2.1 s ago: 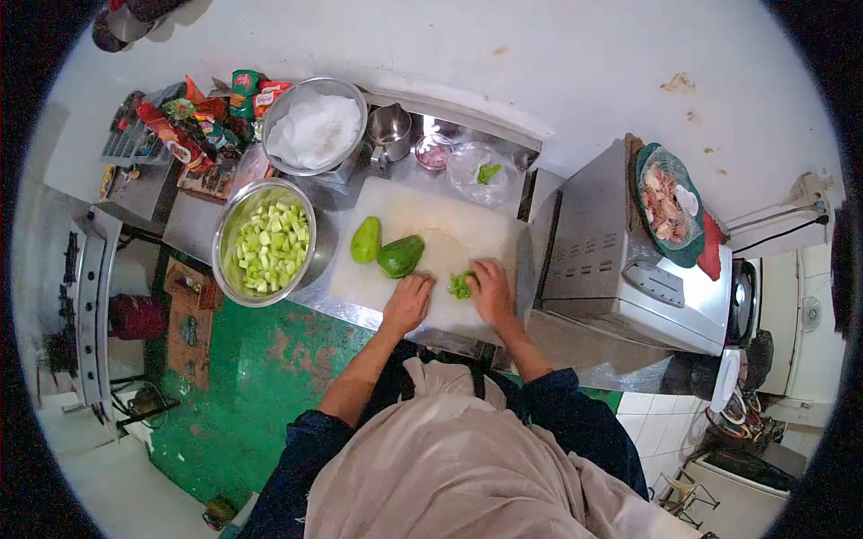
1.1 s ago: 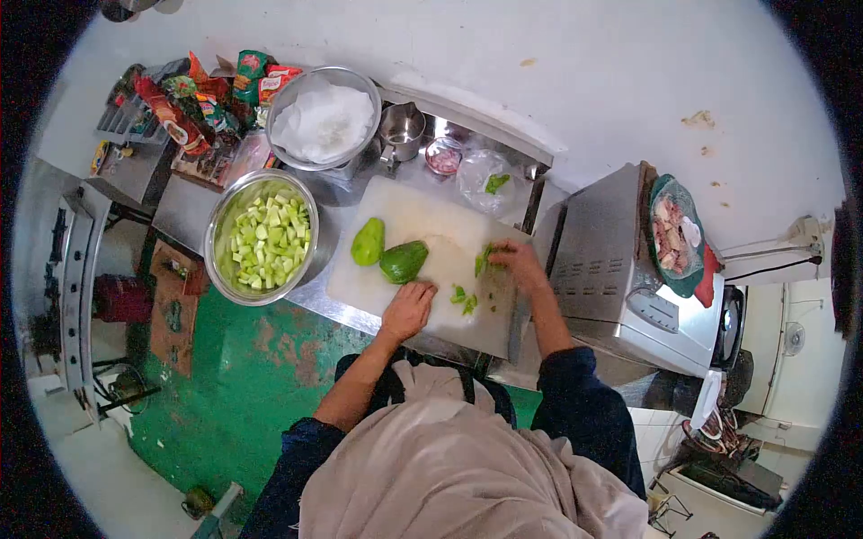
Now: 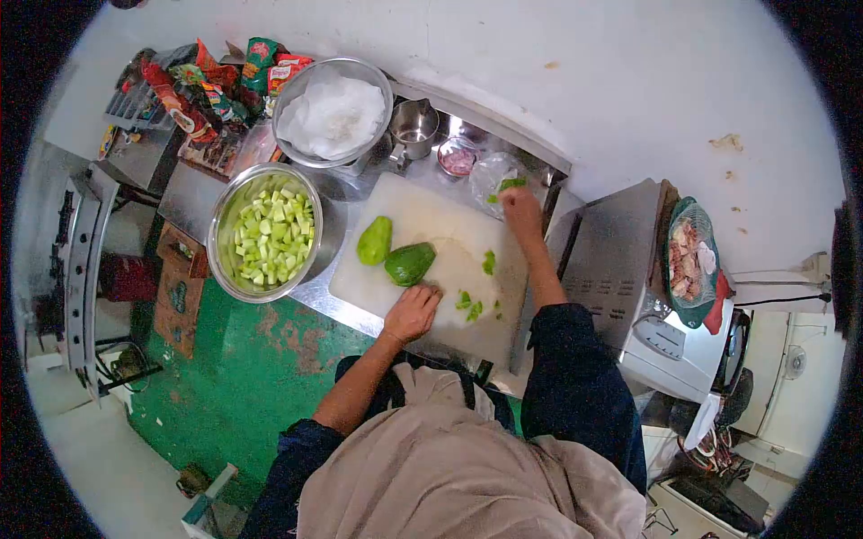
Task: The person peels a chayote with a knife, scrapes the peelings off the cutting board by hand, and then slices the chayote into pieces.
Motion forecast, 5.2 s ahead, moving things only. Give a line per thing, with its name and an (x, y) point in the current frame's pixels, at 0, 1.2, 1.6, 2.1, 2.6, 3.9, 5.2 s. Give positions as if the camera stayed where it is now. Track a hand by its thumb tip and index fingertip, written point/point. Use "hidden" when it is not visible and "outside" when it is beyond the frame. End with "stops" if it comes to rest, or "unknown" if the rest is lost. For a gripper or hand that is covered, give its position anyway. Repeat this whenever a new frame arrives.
pile of green chayote peelings: (469, 306) (469, 306) (469, 306) (466, 303) (464, 298) (512, 234) (508, 190)
right hand: (502, 199)/(502, 194) (494, 306)/(494, 296) (491, 313)/(491, 304) (472, 300)/(466, 286) (465, 311)/(461, 300) (512, 230)/(509, 223) (518, 186)/(523, 186)

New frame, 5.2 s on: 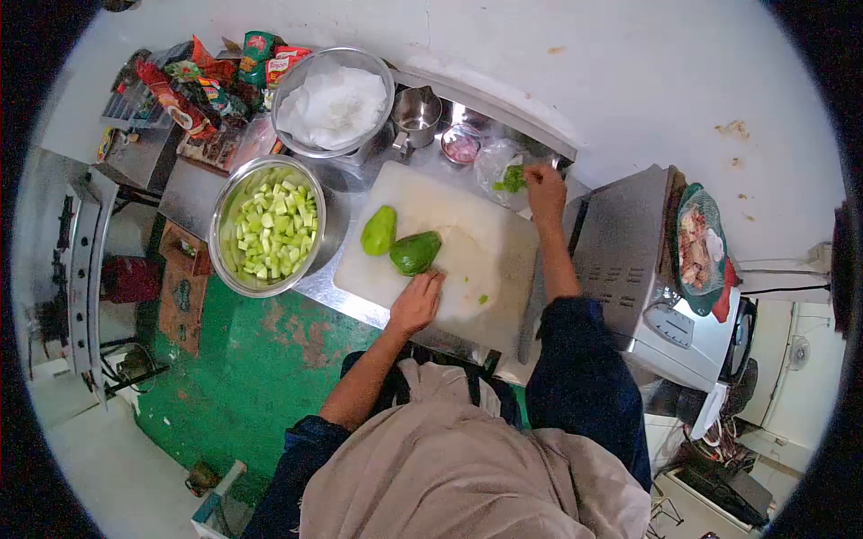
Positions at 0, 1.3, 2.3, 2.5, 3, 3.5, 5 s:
dark green chayote: (415, 251) (415, 251) (415, 251) (415, 251) (415, 251) (415, 251) (460, 264)
left hand: (436, 297)/(441, 275) (436, 296)/(440, 275) (436, 296)/(440, 276) (435, 296)/(440, 278) (436, 296)/(442, 278) (436, 300)/(445, 284) (452, 227)/(481, 252)
right hand: (524, 173)/(528, 172) (484, 307)/(484, 298) (526, 174)/(525, 174) (531, 170)/(532, 170) (533, 170)/(533, 166) (496, 195)/(496, 189) (520, 338)/(518, 325)

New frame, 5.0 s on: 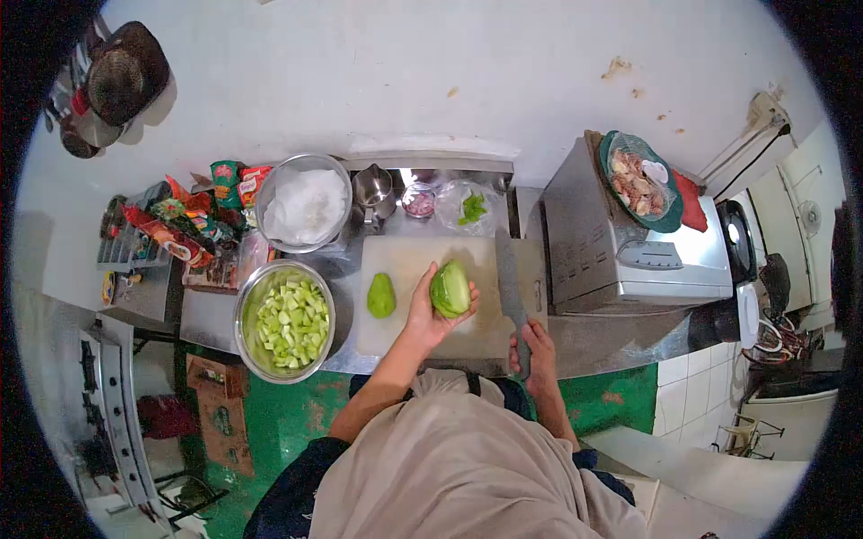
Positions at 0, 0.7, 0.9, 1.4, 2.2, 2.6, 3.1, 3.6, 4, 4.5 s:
dark green chayote: (449, 290) (441, 287) (441, 290) (444, 294) (442, 296) (446, 300) (445, 298) (444, 294) (442, 292) (435, 309)
large kitchen knife: (511, 294) (451, 327) (454, 329) (458, 335) (464, 337) (456, 333) (452, 326) (451, 322) (448, 322) (452, 315)
left hand: (430, 263)/(461, 273) (422, 270)/(448, 276) (422, 272)/(450, 281) (424, 277)/(446, 284) (423, 281)/(442, 285) (430, 286)/(446, 289) (426, 286)/(443, 287) (427, 285)/(443, 280) stops
right hand: (524, 329)/(519, 320) (493, 375)/(484, 355) (496, 376)/(484, 357) (501, 376)/(486, 357) (509, 377)/(492, 357) (499, 370)/(484, 353) (491, 370)/(478, 350) (487, 370)/(477, 346) (485, 372)/(475, 348) (488, 366)/(478, 342)

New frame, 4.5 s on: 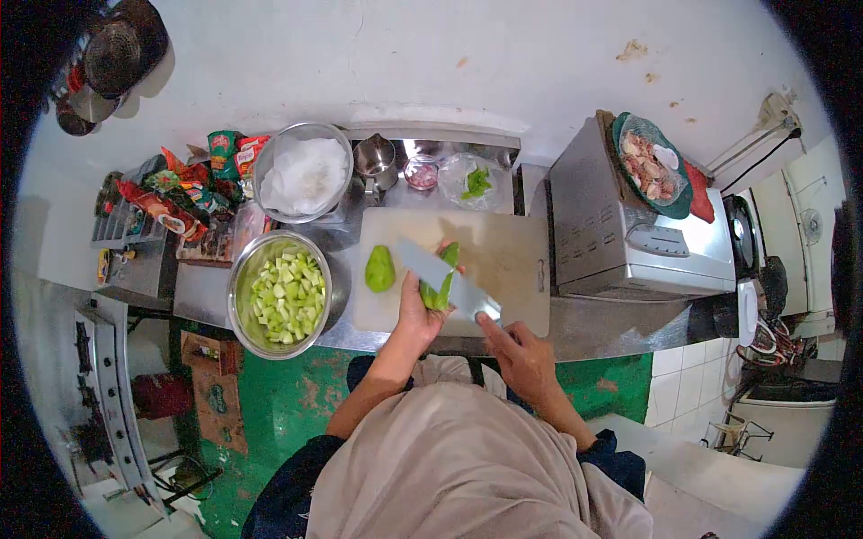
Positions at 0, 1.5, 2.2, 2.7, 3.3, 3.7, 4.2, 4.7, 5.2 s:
dark green chayote: (437, 283) (437, 268) (440, 273) (434, 267) (436, 277) (430, 276) (423, 266) (425, 267) (428, 276)
large kitchen knife: (457, 288) (459, 303) (456, 297) (457, 294) (457, 285) (470, 273) (462, 309) (462, 312) (455, 305)
strips of green chayote peel: (445, 290) (447, 306) (448, 301) (451, 304) (448, 290) (469, 276) (457, 316) (455, 319) (449, 313)
left hand: (426, 262)/(445, 249) (421, 255)/(445, 253) (423, 254)/(444, 249) (416, 255)/(431, 247) (418, 258)/(437, 247) (414, 253)/(430, 247) (407, 254)/(431, 246) (407, 258)/(430, 251) (404, 264)/(427, 255)
right hand: (491, 344)/(482, 319) (496, 355)/(484, 328) (495, 351)/(484, 323) (496, 351)/(487, 323) (493, 343)/(484, 314) (501, 333)/(496, 303) (501, 360)/(490, 335) (499, 366)/(489, 338) (494, 360)/(483, 334)

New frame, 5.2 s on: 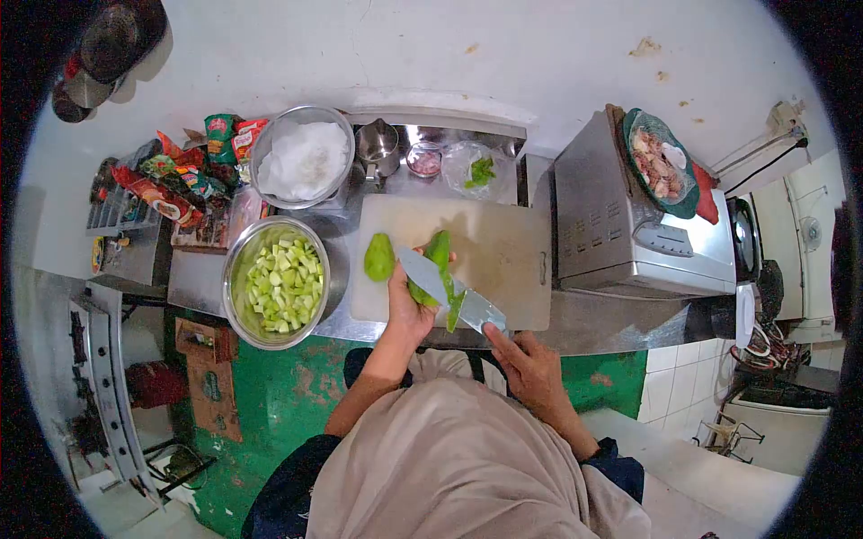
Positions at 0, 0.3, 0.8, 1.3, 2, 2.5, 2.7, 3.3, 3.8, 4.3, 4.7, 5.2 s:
dark green chayote: (431, 267) (435, 279) (436, 282) (441, 282) (443, 281) (451, 284) (457, 285) (481, 309) (465, 285) (461, 282) (476, 253) (486, 262)
large kitchen knife: (460, 298) (463, 291) (472, 295) (484, 294) (483, 288) (485, 268) (495, 252) (492, 258) (513, 285) (538, 304) (527, 257) (529, 210)
strips of green chayote peel: (453, 306) (458, 299) (470, 300) (477, 295) (477, 289) (477, 267) (491, 247) (481, 249) (473, 245) hidden hidden hidden
left hand: (407, 253)/(431, 245) (416, 255)/(438, 247) (419, 256)/(448, 250) (420, 255)/(449, 249) (425, 254)/(453, 245) (440, 259)/(456, 257) (442, 264)/(462, 254) (487, 327)/(504, 272) (470, 301)/(485, 248) (462, 267)/(465, 256) (452, 241)/(471, 229) (456, 250)/(494, 217)
right hand: (497, 355)/(488, 329) (498, 350)/(489, 324) (507, 356)/(501, 327) (513, 354)/(510, 325) (516, 346)/(510, 319) (512, 328)/(508, 297) (516, 313)/(517, 279) (514, 312)/(520, 282) (535, 335)/(541, 303) (547, 337)/(550, 311) (512, 310)/(532, 276) (501, 300)/(532, 256)

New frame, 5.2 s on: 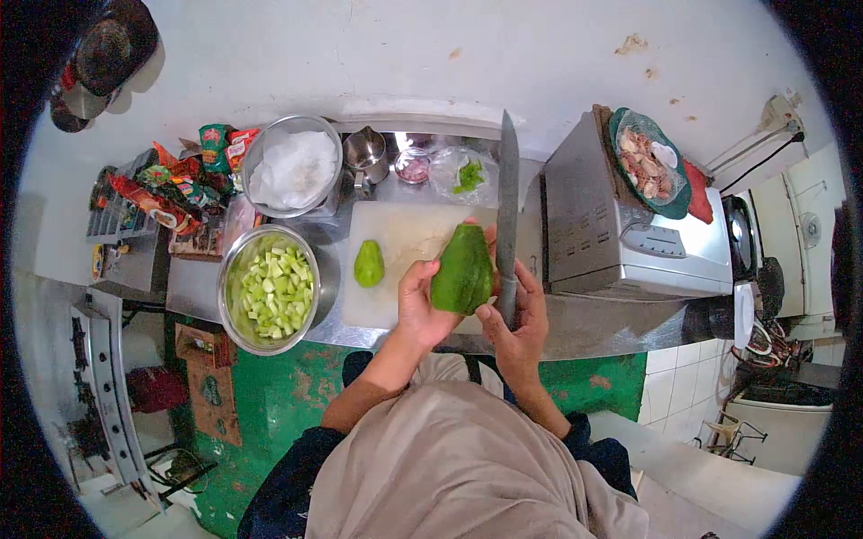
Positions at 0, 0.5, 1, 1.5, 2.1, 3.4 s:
dark green chayote: (462, 269) (436, 252) (428, 247) (419, 245) (414, 261) (422, 263)
large kitchen knife: (507, 216) (517, 244) (472, 263) (469, 273) (470, 291) (450, 316)
left hand: (431, 258)/(472, 223) (399, 249)/(417, 206) (393, 245)/(408, 200) (387, 244)/(397, 201) (380, 239)/(395, 208) (394, 239)/(392, 217)
right hand: (479, 307)/(511, 262) (505, 310)/(524, 275) (490, 342)/(495, 310) (489, 350)/(496, 317) (501, 359)/(499, 334) (503, 371)/(483, 349)

